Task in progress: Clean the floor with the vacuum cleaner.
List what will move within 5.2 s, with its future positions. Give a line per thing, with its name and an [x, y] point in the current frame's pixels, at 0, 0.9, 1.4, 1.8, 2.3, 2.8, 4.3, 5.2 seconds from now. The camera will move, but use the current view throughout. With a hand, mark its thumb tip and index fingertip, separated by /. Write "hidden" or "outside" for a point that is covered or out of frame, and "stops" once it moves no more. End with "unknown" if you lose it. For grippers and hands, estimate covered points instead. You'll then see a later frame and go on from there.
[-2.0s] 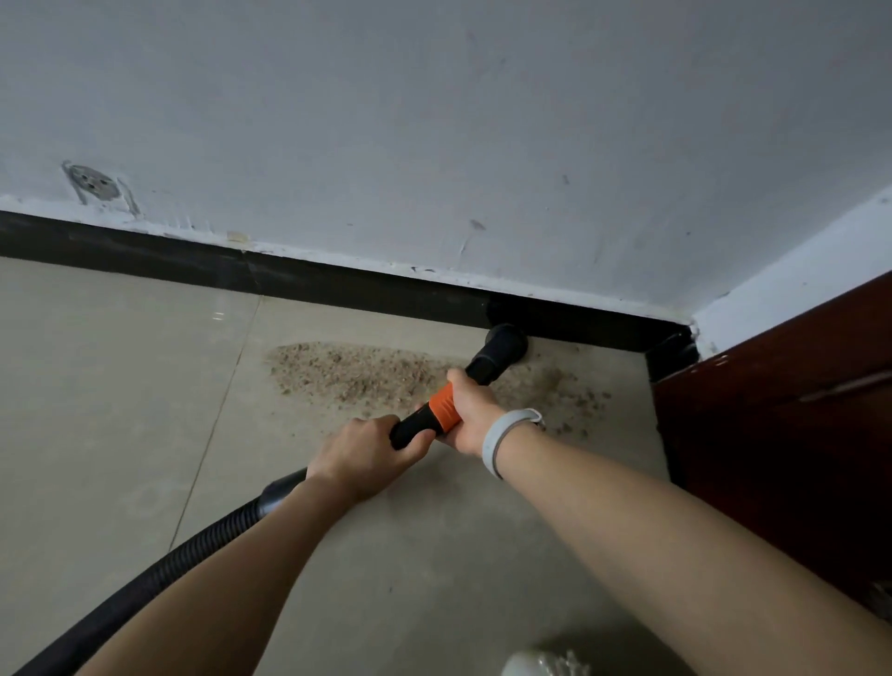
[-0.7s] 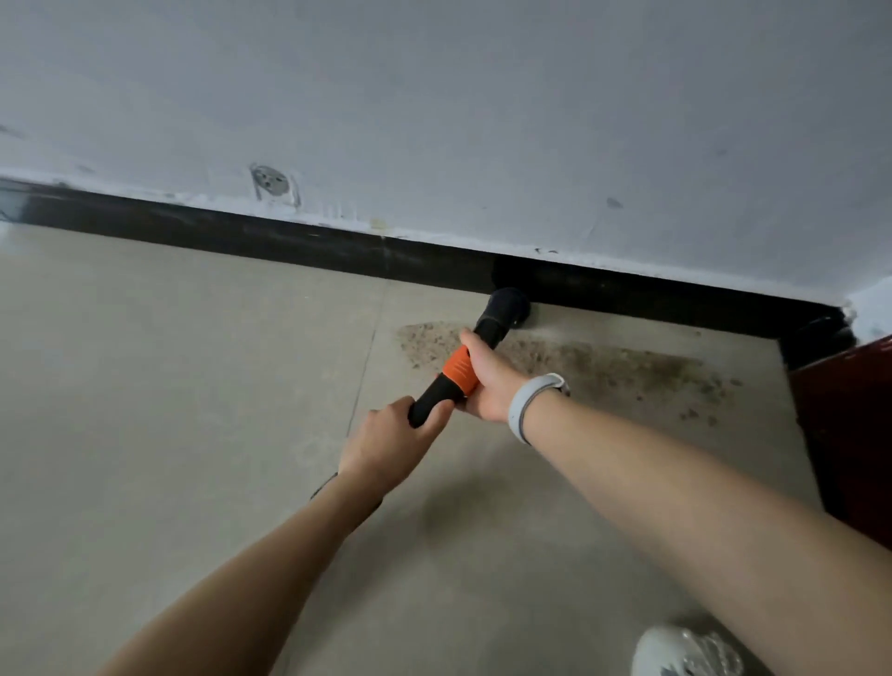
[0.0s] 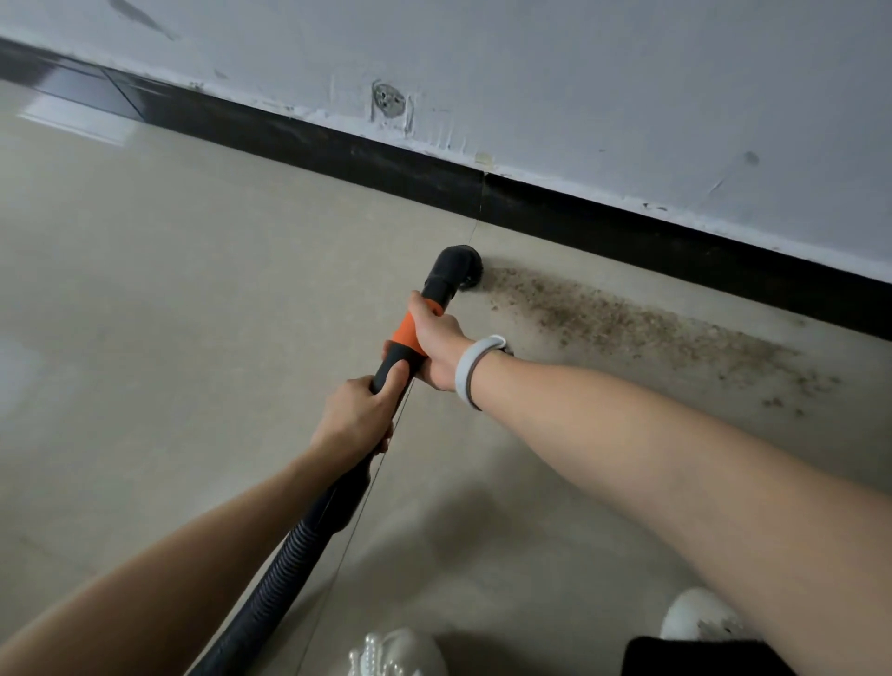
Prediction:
black vacuum hose with orange collar and brush nozzle: [403, 354] [480, 349] [545, 363] [603, 370] [637, 375] [675, 368] [804, 392] [819, 467]
left hand: [403, 362]/[390, 407] [481, 354]/[465, 397] [550, 369]/[529, 413] [607, 378]/[584, 425] [629, 384]/[602, 424] [668, 372]/[629, 411] [816, 410]/[753, 423] [830, 486]/[757, 488]
right hand: [407, 297]/[406, 325] [489, 291]/[485, 319] [559, 307]/[548, 335] [616, 316]/[603, 343] [656, 318]/[641, 345] [698, 319]/[681, 344] [833, 347]/[807, 369] [851, 420]/[818, 431]

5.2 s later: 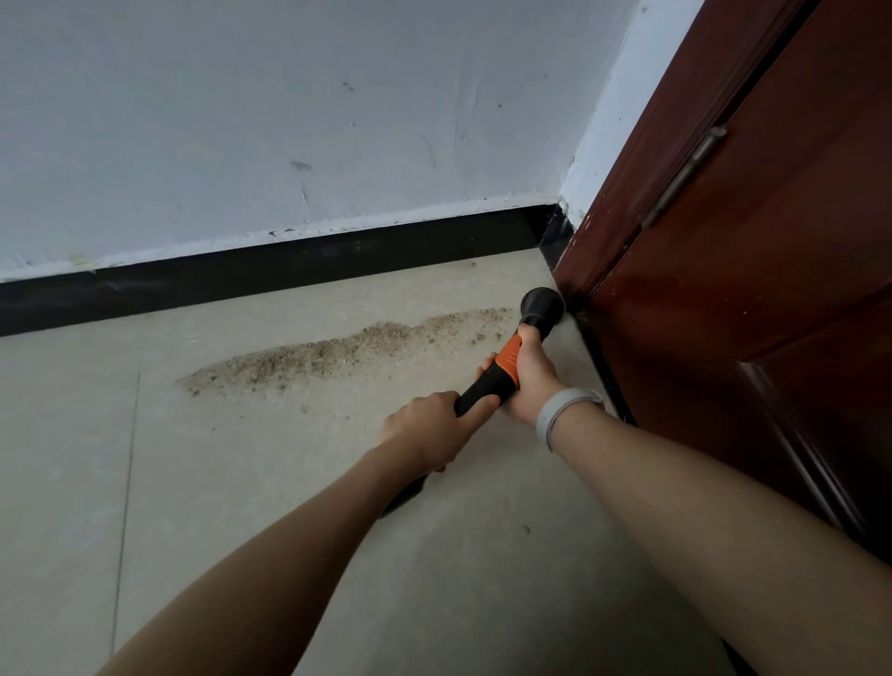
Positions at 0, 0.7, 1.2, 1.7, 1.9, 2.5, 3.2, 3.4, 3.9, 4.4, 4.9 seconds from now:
black vacuum hose with orange collar and brush nozzle: [498, 381] [393, 420] [281, 460] [150, 513] [74, 548] [97, 558] [64, 472] [10, 476] [100, 471] outside outside
left hand: [496, 396]/[463, 427] [386, 440]/[366, 482] [265, 488]/[262, 530] [129, 547]/[140, 598] [63, 579]/[78, 637] [76, 590]/[82, 649] [42, 502]/[52, 556] outside/[23, 548] [79, 498]/[91, 546] outside outside
right hand: [505, 329]/[495, 349] [395, 362]/[390, 385] [279, 397]/[278, 422] [136, 443]/[147, 469] [70, 461]/[75, 494] [80, 472]/[96, 502] [42, 401]/[70, 434] outside/[4, 443] [81, 400]/[102, 433] outside/[1, 621] [11, 598]/[25, 638]

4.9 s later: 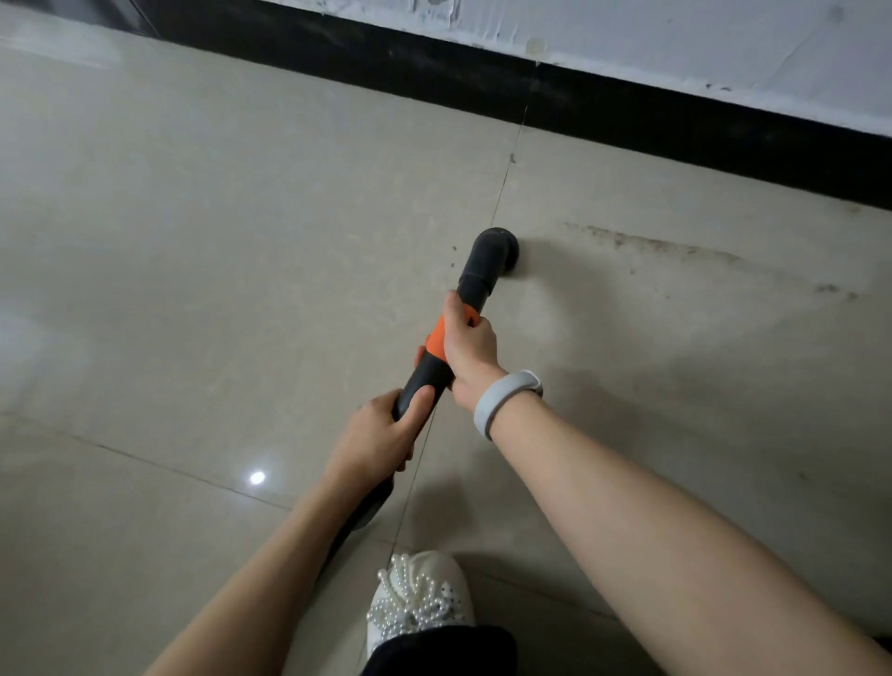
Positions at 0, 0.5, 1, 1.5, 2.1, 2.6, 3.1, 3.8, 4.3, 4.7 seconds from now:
black vacuum hose with orange collar and brush nozzle: [433, 369] [389, 398] [417, 358] [411, 432] [354, 506] [517, 437] [516, 461] [678, 502] [547, 418] [486, 355]
left hand: [431, 387]/[415, 421] [389, 425]/[383, 454] [414, 379]/[406, 418] [402, 455]/[383, 485] [347, 524]/[340, 561] [516, 449]/[474, 473] [518, 468]/[460, 486] [673, 510]/[604, 491] [539, 424]/[497, 449] [480, 361]/[464, 407]
right hand: [443, 293]/[442, 324] [388, 321]/[394, 348] [411, 284]/[415, 312] [418, 360]/[424, 378] [361, 426]/[364, 442] [554, 379]/[543, 395] [561, 412]/[558, 427] [744, 481]/[730, 493] [584, 367]/[579, 381] [498, 283]/[492, 308]

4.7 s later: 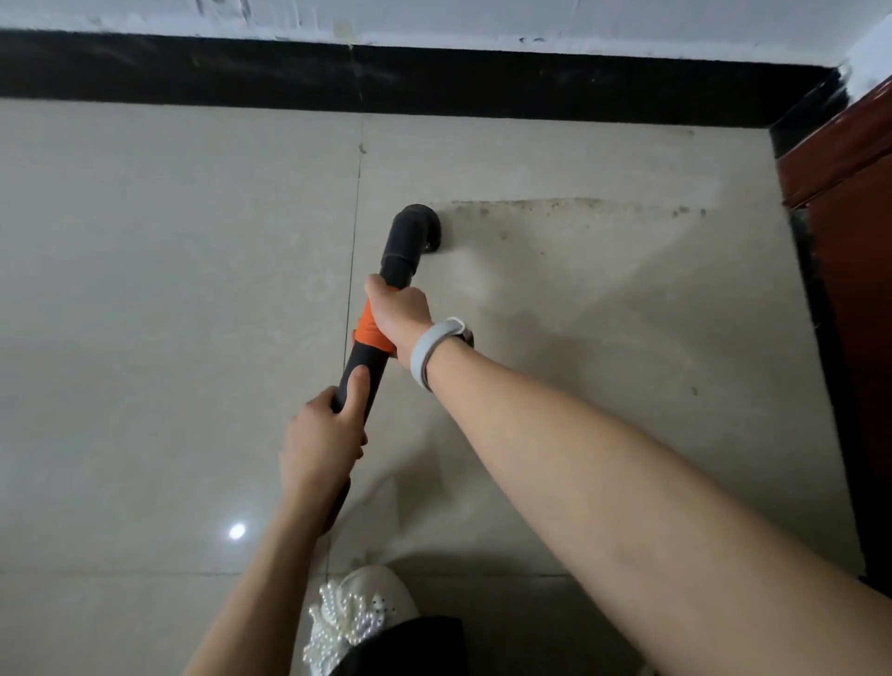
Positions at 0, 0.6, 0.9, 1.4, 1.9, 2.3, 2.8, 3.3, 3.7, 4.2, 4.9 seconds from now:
black vacuum hose with orange collar and brush nozzle: [368, 357] [398, 350] [413, 277] [412, 306] [459, 339] [434, 304] [409, 253] [495, 291] [549, 288] [641, 290] [695, 324]
left hand: [355, 366]/[359, 415] [391, 362]/[387, 409] [407, 283]/[403, 333] [407, 314]/[399, 365] [451, 346]/[434, 394] [425, 313]/[413, 361] [401, 258]/[393, 310] [494, 296]/[470, 342] [543, 295]/[521, 339] [646, 293]/[609, 336] [702, 333]/[650, 361]
right hand: [364, 280]/[368, 307] [398, 279]/[399, 302] [416, 211]/[416, 233] [417, 236]/[415, 261] [470, 273]/[464, 292] [446, 241]/[438, 263] [413, 190]/[414, 211] [510, 231]/[504, 250] [564, 231]/[556, 252] [659, 237]/[649, 256] [730, 276]/[708, 294]

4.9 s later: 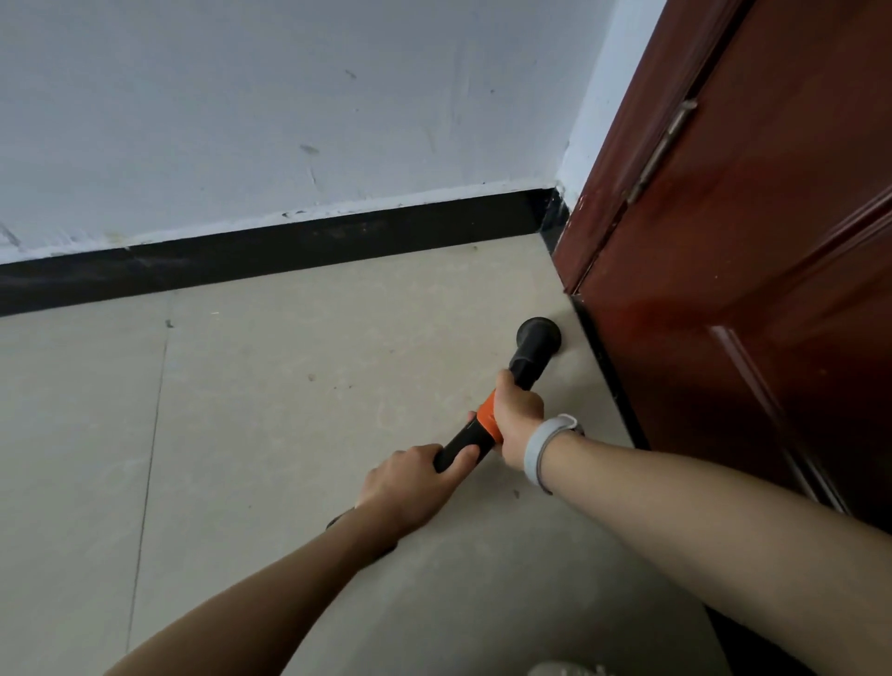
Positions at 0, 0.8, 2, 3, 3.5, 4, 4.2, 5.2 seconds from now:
black vacuum hose with orange collar and brush nozzle: [477, 433] [271, 504] [505, 451] [179, 561] [225, 412] [237, 374] [199, 393] [210, 547]
left hand: [473, 446]/[440, 483] [254, 520]/[244, 575] [500, 477]/[467, 493] [177, 578]/[167, 626] [212, 423]/[204, 468] [224, 403]/[183, 417] [189, 424]/[147, 446] [191, 603]/[150, 619]
right hand: [502, 378]/[490, 398] [279, 426]/[299, 442] [532, 390]/[518, 416] [182, 467]/[218, 476] [229, 347]/[245, 367] [258, 319]/[253, 335] [210, 331]/[209, 352] [229, 457]/[235, 482]

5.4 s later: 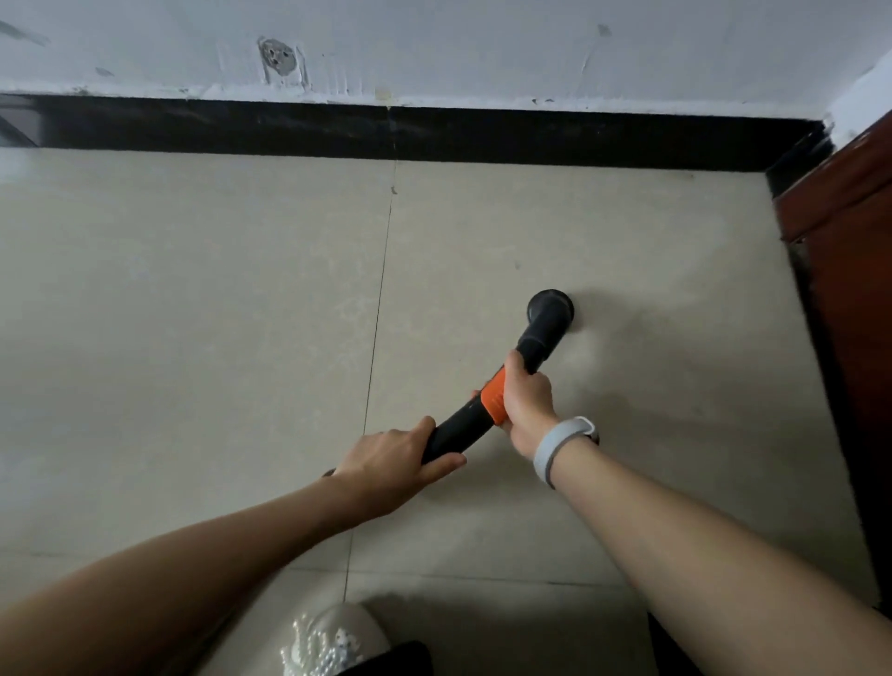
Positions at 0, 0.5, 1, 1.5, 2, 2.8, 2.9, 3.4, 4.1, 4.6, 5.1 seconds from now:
black vacuum hose with orange collar and brush nozzle: [472, 418] [379, 496] [426, 453] [353, 468] [320, 532] [599, 363] [619, 344] [665, 260] [582, 249] [415, 309] hidden
left hand: [458, 452]/[422, 441] [376, 523]/[349, 547] [422, 479]/[393, 500] [342, 491]/[310, 526] [316, 547]/[267, 586] [556, 388]/[531, 358] [575, 366]/[552, 338] [634, 270]/[619, 245] [553, 263]/[535, 242] [375, 350]/[358, 342] unknown
right hand: [505, 354]/[495, 375] [405, 416]/[411, 435] [452, 377]/[445, 400] [376, 379]/[396, 394] [367, 439]/[375, 460] [661, 309]/[644, 326] [662, 297]/[651, 312] [710, 219]/[696, 244] [608, 202]/[608, 224] [417, 258]/[438, 278] unknown

